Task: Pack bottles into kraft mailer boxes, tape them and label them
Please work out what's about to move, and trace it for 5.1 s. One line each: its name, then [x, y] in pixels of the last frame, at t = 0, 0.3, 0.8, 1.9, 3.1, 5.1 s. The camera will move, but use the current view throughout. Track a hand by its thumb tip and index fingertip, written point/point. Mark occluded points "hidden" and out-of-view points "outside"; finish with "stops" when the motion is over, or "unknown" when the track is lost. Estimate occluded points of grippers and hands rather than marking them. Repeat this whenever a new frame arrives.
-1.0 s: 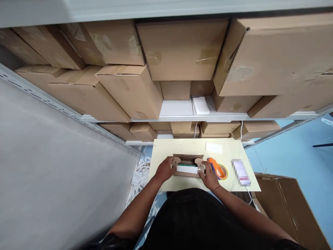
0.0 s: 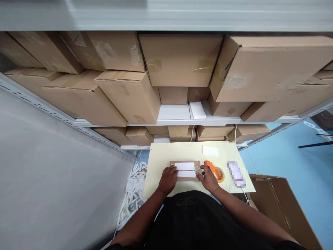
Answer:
orange and blue tape dispenser: [214, 172] [214, 172] [214, 172] [203, 166] [192, 171] [218, 176]
left hand: [176, 175]/[180, 171] [176, 174]/[180, 171] [176, 174]/[180, 170] [175, 172]/[179, 167] [167, 170]/[169, 171] [177, 172]/[176, 160]
right hand: [198, 173]/[200, 168] [199, 172]/[199, 167] [209, 149]/[209, 149] [206, 169]/[208, 172] [189, 171]/[197, 172] [218, 168]/[219, 175]

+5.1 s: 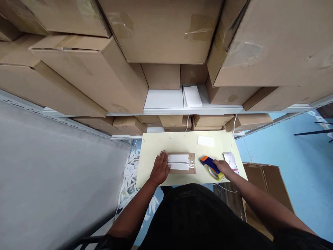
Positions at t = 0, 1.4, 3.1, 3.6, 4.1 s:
small kraft mailer box: [180, 163] [178, 152] [176, 151] [173, 150] [173, 157]
orange and blue tape dispenser: [211, 167] [209, 157] [199, 181] hidden hidden
left hand: [169, 165]/[168, 154] [163, 166]/[161, 161] [195, 155]/[196, 152] [195, 149]/[192, 144] [163, 175]/[165, 154]
right hand: [212, 160]/[213, 167] [204, 164]/[208, 161] [204, 172]/[198, 178] unknown

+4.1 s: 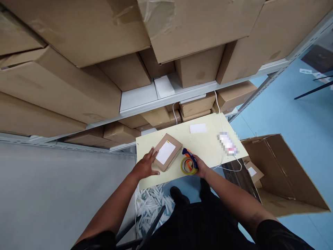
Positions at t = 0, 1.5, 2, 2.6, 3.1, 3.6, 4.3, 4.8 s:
orange and blue tape dispenser: hidden [193, 158] [186, 150] [189, 175] [187, 150] [189, 167] [195, 187] [180, 182]
left hand: [160, 171]/[158, 151] [176, 161]/[170, 148] [179, 172]/[174, 156] [180, 167]/[172, 153] [167, 164]/[162, 151] [174, 168]/[165, 155] [174, 166]/[167, 153] [174, 165]/[167, 153]

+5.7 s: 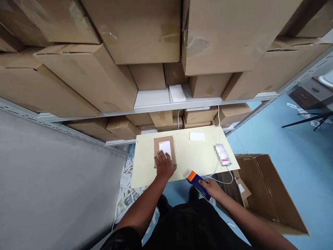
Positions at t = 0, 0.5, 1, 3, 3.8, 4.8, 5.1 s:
small kraft mailer box: [165, 151] [167, 152] [168, 156] [170, 156] [171, 148] [178, 141] [178, 141]
orange and blue tape dispenser: [199, 185] [204, 163] [186, 131] [152, 92] stops
left hand: [175, 165]/[166, 153] [175, 164]/[167, 154] [164, 174]/[168, 159] [156, 145]/[160, 151] [157, 149]/[158, 150] [194, 138]/[194, 136] [195, 141]/[194, 138]
right hand: [199, 180]/[203, 188] [207, 161]/[209, 166] [189, 130]/[191, 136] [186, 142]/[183, 150] [190, 151]/[190, 152] [207, 164]/[205, 167] [206, 164]/[204, 167]

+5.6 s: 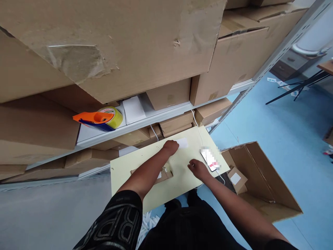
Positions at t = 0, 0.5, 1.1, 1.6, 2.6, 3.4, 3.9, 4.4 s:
white adhesive label: [181, 144] [186, 144] [193, 145] [191, 144] [192, 144] [193, 143] [196, 151] hidden
left hand: [173, 150]/[175, 149] [181, 142]/[185, 140] [184, 146]/[188, 140] [183, 145]/[185, 138] [185, 151]/[186, 140] [187, 151]/[186, 140] [187, 153]/[186, 140] [181, 157]/[182, 158]
right hand: [189, 165]/[189, 165] [187, 143]/[186, 145] [195, 147]/[194, 151] [193, 147]/[193, 150] [192, 148]/[193, 151] [195, 146]/[196, 150] [200, 154]/[199, 161] unknown

